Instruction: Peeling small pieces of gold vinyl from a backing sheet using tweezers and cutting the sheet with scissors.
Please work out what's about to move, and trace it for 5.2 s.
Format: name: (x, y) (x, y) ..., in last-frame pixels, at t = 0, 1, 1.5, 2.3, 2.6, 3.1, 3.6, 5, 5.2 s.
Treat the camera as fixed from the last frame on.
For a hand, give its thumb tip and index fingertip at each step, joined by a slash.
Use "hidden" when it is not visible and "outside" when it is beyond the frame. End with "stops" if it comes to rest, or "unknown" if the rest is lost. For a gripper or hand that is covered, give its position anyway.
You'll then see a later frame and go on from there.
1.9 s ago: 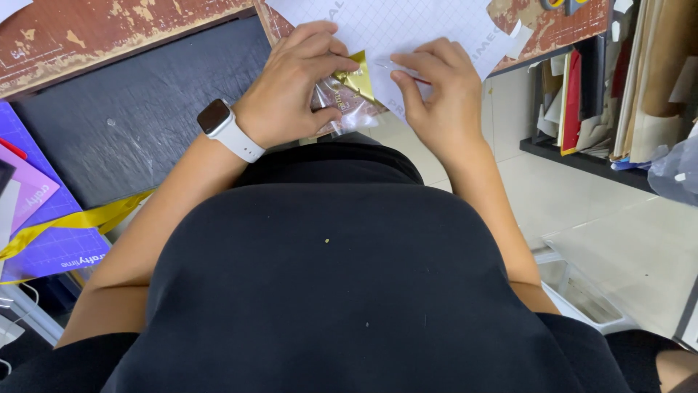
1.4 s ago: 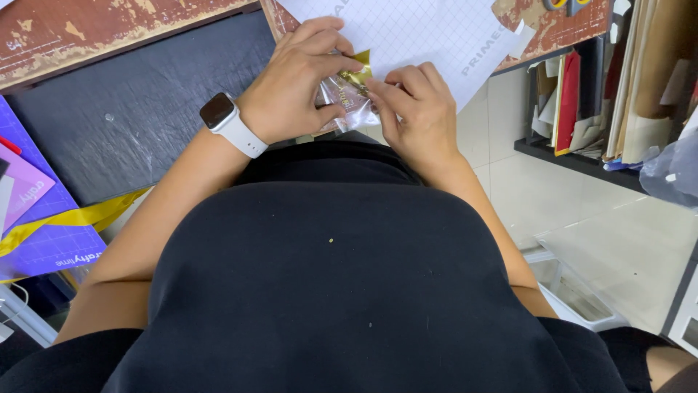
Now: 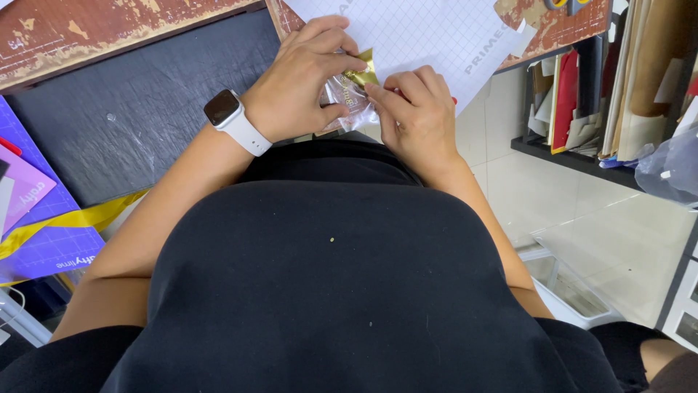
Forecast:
red-handled tweezers: (395, 92) (395, 92) (395, 92) (376, 88) (414, 75) (405, 57) (410, 65) (414, 59) (414, 59)
left hand: (346, 116)/(364, 72) (346, 114)/(364, 71) (345, 115)/(366, 64) (345, 115)/(368, 62) (345, 114)/(373, 57) (343, 114)/(372, 56) (344, 111)/(372, 50) (350, 118)/(378, 42) (348, 117)/(378, 41)
right hand: (377, 88)/(368, 88) (381, 85)/(368, 86) (382, 87)/(367, 86) (379, 85)/(374, 80) (379, 72)/(388, 50) (371, 57)/(384, 65) (376, 64)/(383, 48) (378, 58)/(381, 56) (374, 57)/(386, 30)

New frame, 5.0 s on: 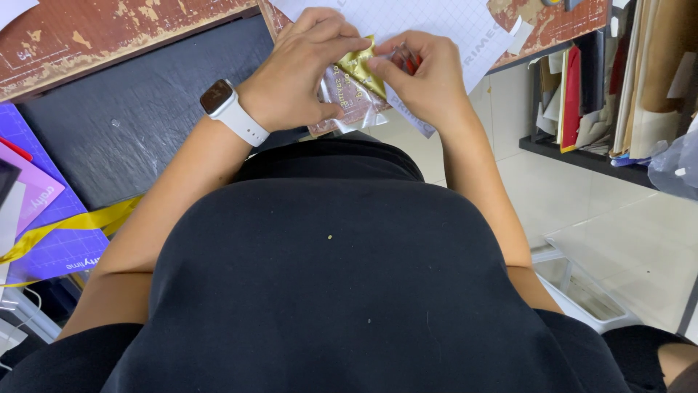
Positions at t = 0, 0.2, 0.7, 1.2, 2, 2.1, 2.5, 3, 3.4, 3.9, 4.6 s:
gold vinyl on clear backing sheet: (352, 80) (351, 80) (353, 80) (351, 78) (366, 85) (358, 78) (356, 76) (350, 83) (353, 88) stops
red-handled tweezers: (408, 60) (408, 60) (402, 48) (406, 42) (410, 38) (408, 34) (405, 32) (412, 33) (411, 82) (402, 93) (378, 85)
left hand: (346, 120)/(371, 44) (344, 118)/(371, 43) (340, 112)/(372, 45) (340, 116)/(358, 33) (333, 90)/(347, 90) (328, 93)/(339, 102) (343, 91)/(346, 83) (342, 99)/(356, 83) (351, 104)/(349, 90) (355, 97)/(344, 93) (355, 95)/(355, 83)
right hand: (372, 60)/(375, 57) (367, 59)/(379, 32) (371, 51)/(378, 48) (377, 45)/(380, 49) (376, 41)/(383, 46) (372, 35)/(379, 43) (367, 31)/(376, 43) (384, 28)/(401, 43) (394, 81)/(382, 76) (388, 84)/(378, 83) (387, 84)/(379, 84)

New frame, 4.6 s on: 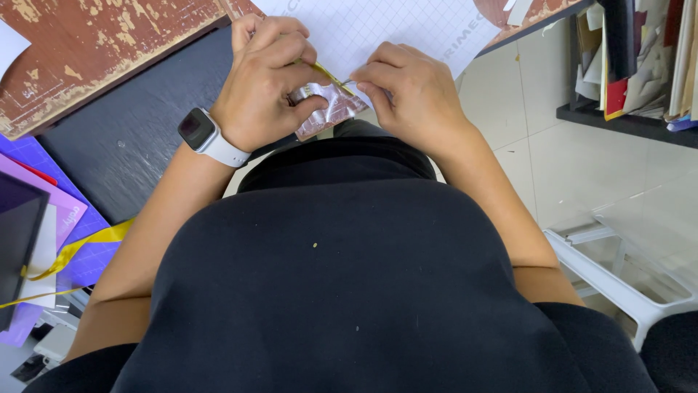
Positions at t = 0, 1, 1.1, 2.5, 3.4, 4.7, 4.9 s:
red-handled tweezers: (354, 82) (370, 79) (358, 82) (355, 83) (374, 81) (353, 84) (351, 84)
left hand: (332, 95)/(328, 83) (319, 100)/(314, 86) (322, 100)/(313, 86) (321, 103)/(331, 77) stops

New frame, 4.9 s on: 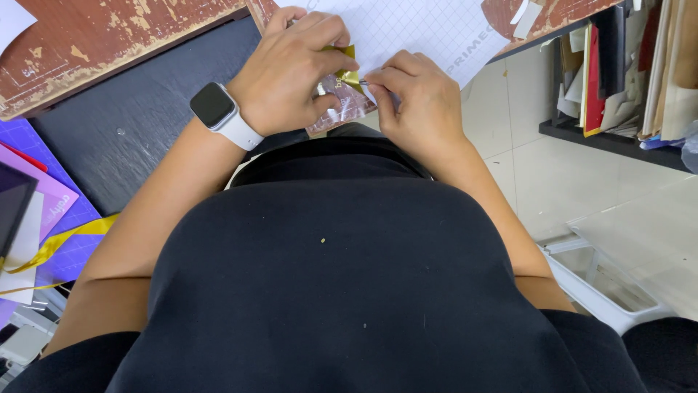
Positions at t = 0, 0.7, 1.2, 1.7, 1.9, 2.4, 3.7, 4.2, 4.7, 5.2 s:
red-handled tweezers: (368, 83) (368, 80) (393, 86) (399, 68) (403, 62) (400, 66) (360, 94) (358, 94) (359, 94) (364, 98)
left hand: (333, 102)/(347, 73) (352, 82)/(358, 70) (349, 87)/(358, 67) (352, 87)/(361, 59) (348, 93)/(359, 58) (346, 82)/(362, 59) (354, 73)/(354, 56) (355, 74)/(354, 57) (355, 75)/(354, 59) (352, 81)/(355, 34)
right hand: (374, 83)/(368, 82) (375, 82)/(369, 82) (377, 84)/(369, 79) (368, 71)/(370, 57) (379, 61)/(371, 57) (370, 73)/(369, 63) (369, 93)/(365, 91) stops

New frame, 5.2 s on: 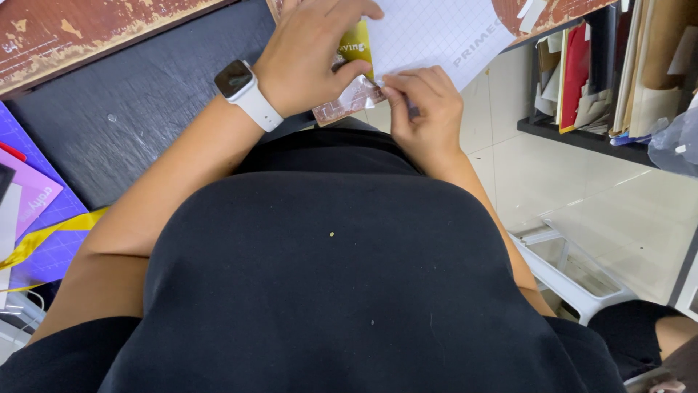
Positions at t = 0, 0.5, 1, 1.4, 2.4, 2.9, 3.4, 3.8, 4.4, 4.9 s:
gold vinyl on clear backing sheet: (356, 59) (359, 84) (358, 82) (360, 81) (362, 81) (363, 80) (362, 81) (362, 79) (350, 62) (347, 58)
red-handled tweezers: (381, 86) (409, 80) (387, 76) (382, 74) (393, 68) (378, 79) (376, 80) (376, 83) (418, 38) outside
left hand: (368, 69)/(375, 20) (350, 74)/(351, 84) (351, 78)/(351, 84) (354, 75)/(353, 81) (358, 60)/(359, 64) (360, 58)/(362, 62) (361, 59)/(362, 61) (363, 58)/(362, 58) (359, 42)/(371, 11) (348, 67)/(365, 49)
right hand: (388, 83)/(385, 82) (395, 74)/(390, 68) (388, 76)/(384, 72) (388, 76)/(383, 73) (400, 75)/(392, 66) (391, 80)/(384, 77) (389, 80)/(380, 77) (388, 82)/(379, 81) (418, 41)/(414, 27) outside

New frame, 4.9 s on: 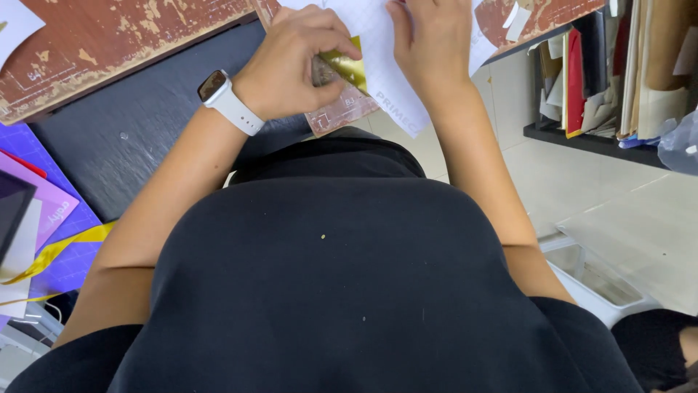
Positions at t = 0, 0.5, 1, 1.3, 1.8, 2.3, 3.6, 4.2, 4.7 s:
red-handled tweezers: (401, 2) (448, 5) (448, 5) (448, 5) (448, 5) (420, 15) (377, 78) stops
left hand: (340, 80)/(356, 63) (347, 97)/(363, 53) (344, 94)/(360, 52) (343, 97)/(359, 55) (343, 95)/(363, 48) (337, 89)/(357, 38) stops
right hand: (401, 0)/(400, 2) (363, 67)/(370, 75) (365, 67)/(373, 77) (364, 66)/(371, 73) (377, 81)/(375, 80) (411, 15)/(407, 12) (384, 77)/(380, 67) stops

